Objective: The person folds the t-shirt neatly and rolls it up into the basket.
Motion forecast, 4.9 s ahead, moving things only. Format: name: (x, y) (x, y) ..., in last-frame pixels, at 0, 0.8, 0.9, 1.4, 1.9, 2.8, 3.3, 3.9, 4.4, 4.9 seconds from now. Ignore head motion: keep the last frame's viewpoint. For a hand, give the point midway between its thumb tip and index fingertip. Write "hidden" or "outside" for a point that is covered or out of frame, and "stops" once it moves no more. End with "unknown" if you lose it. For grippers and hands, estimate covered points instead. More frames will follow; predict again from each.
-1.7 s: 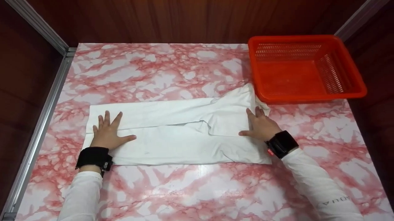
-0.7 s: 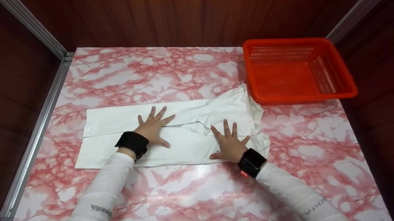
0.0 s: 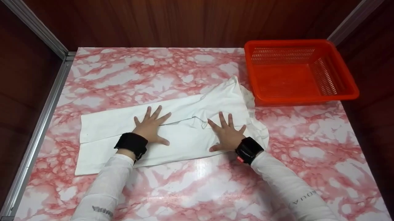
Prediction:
white t-shirt: (175, 130) (173, 124) (173, 123) (172, 122) (172, 121) (171, 121) (171, 119) (173, 116) (177, 116) (177, 117)
right hand: (212, 133) (208, 119) (208, 118) (209, 113) (210, 112) (197, 110) (199, 106) (201, 101) (205, 98) (212, 95)

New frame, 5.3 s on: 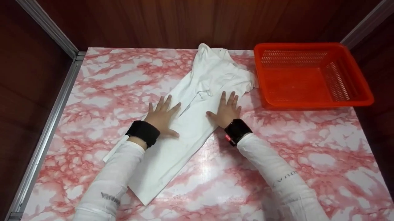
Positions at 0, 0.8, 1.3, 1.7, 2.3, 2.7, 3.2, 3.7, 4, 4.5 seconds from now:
white t-shirt: (183, 119) (188, 119) (190, 119) (194, 118) (199, 117) (203, 115) (205, 116) (206, 116) (208, 115) (211, 115)
left hand: (184, 118) (189, 120) (194, 121) (198, 120) (204, 118) (209, 116) (210, 115) (204, 109) (206, 108) (208, 107)
right hand: (218, 100) (195, 111) (198, 111) (201, 110) (205, 107) (209, 106) (213, 102) (213, 107) (214, 106) (216, 104)

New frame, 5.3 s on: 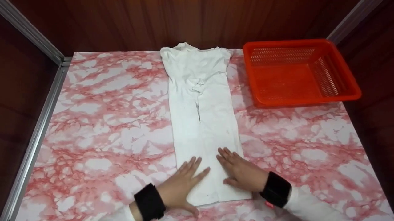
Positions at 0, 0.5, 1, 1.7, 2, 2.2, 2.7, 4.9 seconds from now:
white t-shirt: (203, 118) (203, 118) (203, 117) (203, 118) (203, 116) (203, 113) (202, 109) (203, 108)
left hand: (206, 186) (200, 198) (196, 188) (192, 190) (190, 182) (188, 168) (186, 137) (189, 149)
right hand: (224, 165) (233, 190) (231, 185) (233, 186) (234, 180) (234, 167) (229, 137) (228, 147)

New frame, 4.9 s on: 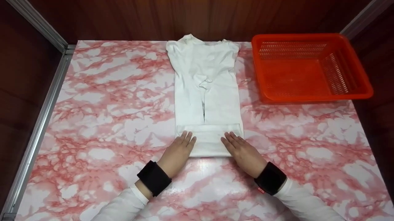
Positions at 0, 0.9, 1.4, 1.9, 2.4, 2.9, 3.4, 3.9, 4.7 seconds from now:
white t-shirt: (207, 101) (207, 115) (208, 111) (207, 102) (207, 100) (207, 99) (207, 99) (207, 99) (208, 108)
left hand: (192, 142) (192, 163) (193, 157) (191, 124) (186, 110) (184, 110) (202, 132) (200, 128) (198, 137)
right hand: (232, 142) (233, 163) (236, 158) (236, 126) (234, 112) (234, 109) (222, 128) (224, 126) (230, 136)

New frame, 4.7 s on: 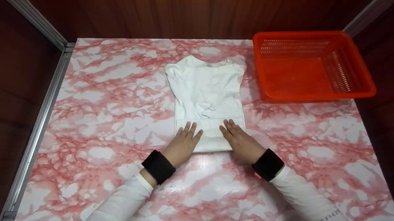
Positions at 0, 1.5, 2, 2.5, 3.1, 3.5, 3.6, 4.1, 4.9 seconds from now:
white t-shirt: (208, 107) (210, 119) (209, 114) (209, 113) (208, 113) (208, 112) (209, 111) (209, 113) (211, 145)
left hand: (199, 136) (195, 148) (190, 112) (188, 108) (198, 122) (198, 131) (198, 129) (193, 128) (193, 161)
right hand: (231, 135) (238, 148) (237, 114) (233, 108) (224, 120) (224, 129) (224, 127) (231, 128) (236, 162)

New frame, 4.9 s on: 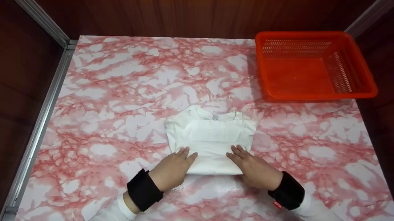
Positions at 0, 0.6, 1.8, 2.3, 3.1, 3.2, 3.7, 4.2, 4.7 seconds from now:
white t-shirt: (212, 143) (214, 135) (213, 125) (211, 125) (245, 109) (259, 102) (313, 76) (312, 70) hidden
left hand: (194, 159) (187, 134) (175, 113) (188, 113) (224, 92) (236, 85) (289, 61) (298, 58) unknown
right hand: (237, 161) (246, 135) (251, 112) (240, 113) (274, 95) (287, 88) (344, 59) (335, 53) unknown

